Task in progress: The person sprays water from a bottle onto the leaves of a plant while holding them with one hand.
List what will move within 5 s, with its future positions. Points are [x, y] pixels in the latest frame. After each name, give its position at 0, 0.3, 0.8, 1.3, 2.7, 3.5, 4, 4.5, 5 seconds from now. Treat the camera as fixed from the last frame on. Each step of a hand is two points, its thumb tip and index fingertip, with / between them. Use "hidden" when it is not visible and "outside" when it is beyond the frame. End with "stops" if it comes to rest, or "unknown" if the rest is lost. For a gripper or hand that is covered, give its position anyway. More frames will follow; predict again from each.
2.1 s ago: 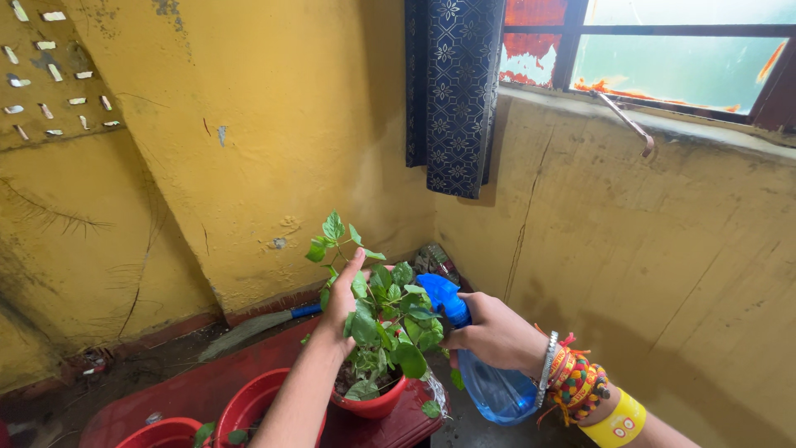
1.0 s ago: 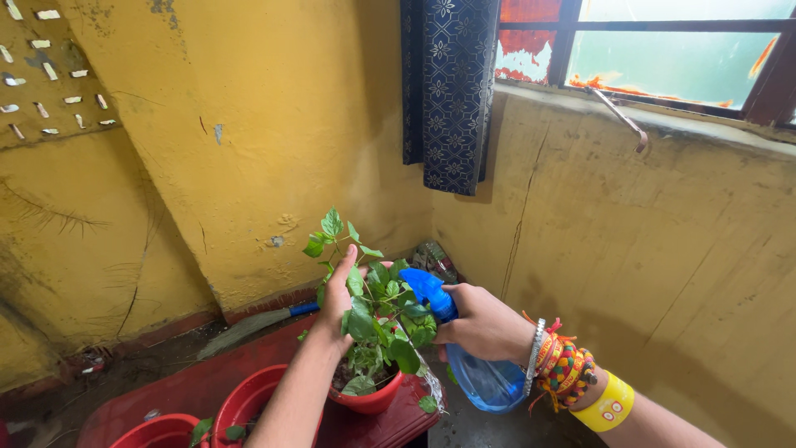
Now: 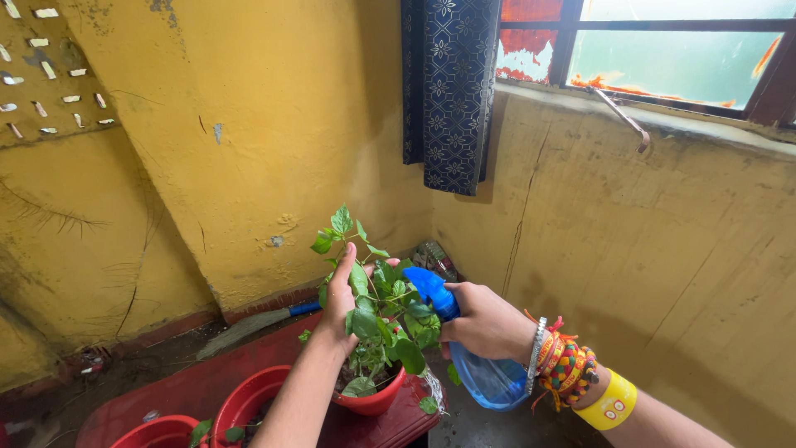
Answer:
left hand: [346, 243]/[398, 263] [345, 246]/[390, 258] [338, 239]/[387, 245] [312, 225]/[364, 221] [293, 221]/[357, 222] [288, 220]/[356, 221] stops
right hand: [438, 332]/[435, 323] [440, 330]/[438, 323] [438, 324]/[435, 315] [413, 302]/[411, 291] [394, 287]/[391, 271] [393, 286]/[388, 267] stops

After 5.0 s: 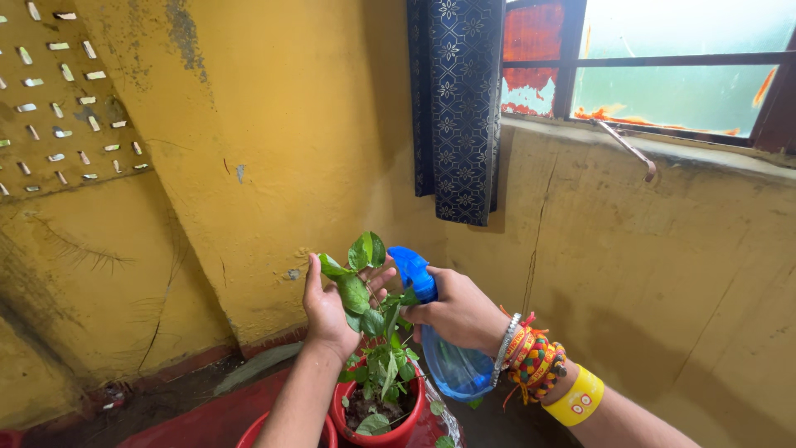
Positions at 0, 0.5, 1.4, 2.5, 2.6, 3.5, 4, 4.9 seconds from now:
left hand: [307, 254]/[374, 252] [310, 253]/[376, 253] [319, 247]/[368, 248] [334, 249]/[347, 246] [343, 249]/[349, 245] [354, 254]/[353, 244] stops

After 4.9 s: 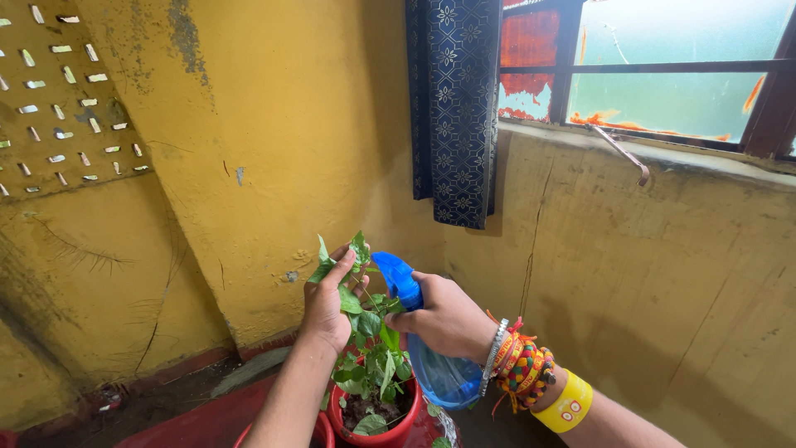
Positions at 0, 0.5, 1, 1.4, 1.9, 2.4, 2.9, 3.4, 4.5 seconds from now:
left hand: [351, 254]/[354, 245] [350, 255]/[353, 244] [347, 252]/[352, 245] [331, 250]/[349, 239] [339, 263]/[344, 242] [334, 260]/[341, 259] [334, 262]/[346, 263] [337, 265]/[341, 264] [325, 267]/[336, 262]
right hand: [390, 321]/[392, 308] [388, 322]/[394, 310] [384, 320]/[390, 309] [380, 324]/[381, 307] [377, 327]/[377, 308] [372, 331]/[368, 309] [370, 336]/[375, 317] [372, 341]/[374, 323] [369, 345]/[375, 328]

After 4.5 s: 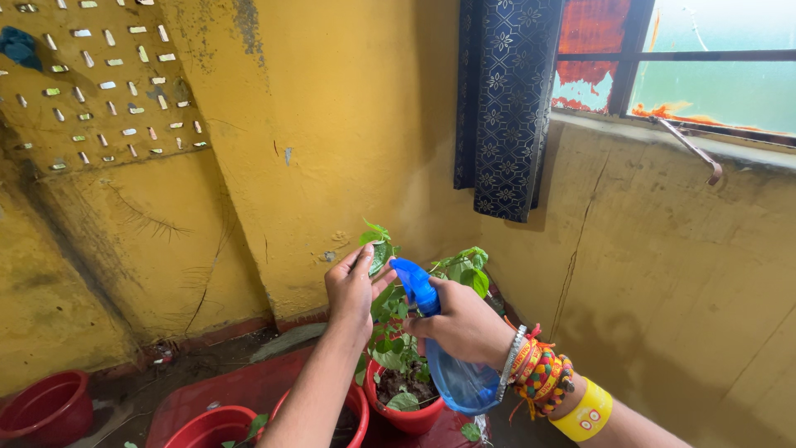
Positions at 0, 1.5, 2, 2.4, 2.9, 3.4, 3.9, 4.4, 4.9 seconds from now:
left hand: [366, 248]/[376, 244] [368, 248]/[378, 244] [367, 265]/[372, 241] [351, 267]/[356, 256] [355, 267]/[362, 262] [370, 274]/[368, 266] [358, 269]/[363, 264] [373, 276]/[364, 261] [376, 278]/[365, 260]
right hand: [407, 327]/[413, 311] [412, 319]/[418, 303] [407, 318]/[413, 302] [406, 324]/[409, 307] [394, 334]/[400, 321] stops

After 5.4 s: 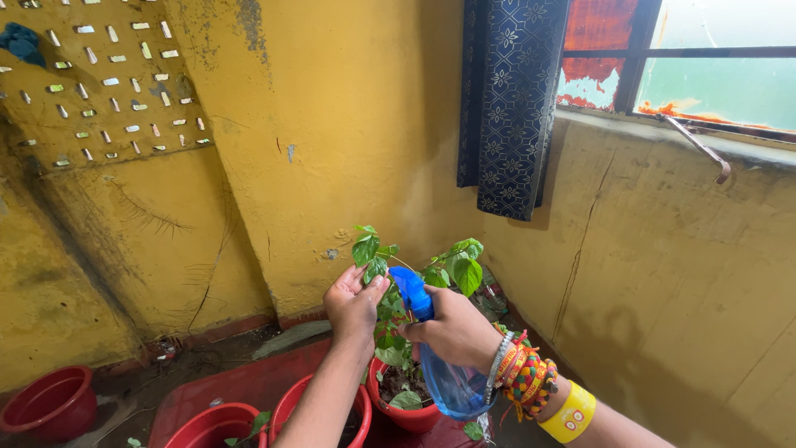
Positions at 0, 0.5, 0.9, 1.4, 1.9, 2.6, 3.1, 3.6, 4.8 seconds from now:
left hand: [380, 278]/[372, 259] [382, 277]/[374, 259] [383, 277]/[375, 258] [382, 277]/[373, 258] [379, 277]/[370, 259] [361, 269]/[362, 260] [352, 272]/[363, 270] [363, 280]/[375, 286] [362, 275]/[356, 267]

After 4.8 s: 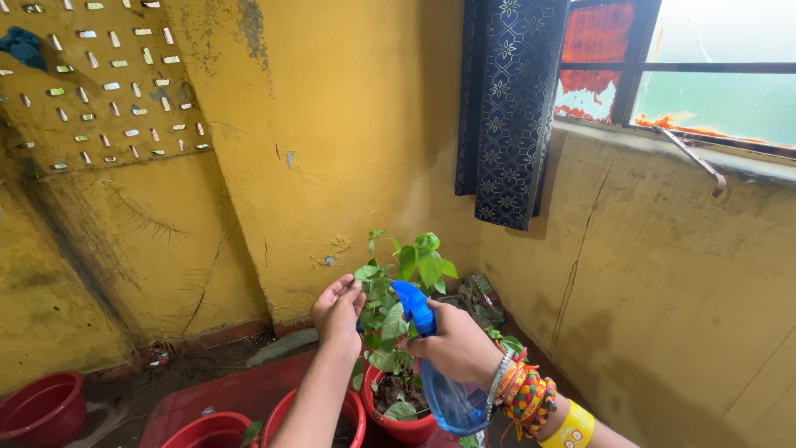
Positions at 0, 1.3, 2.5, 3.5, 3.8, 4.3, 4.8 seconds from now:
left hand: [358, 285]/[353, 276] [360, 282]/[372, 270] stops

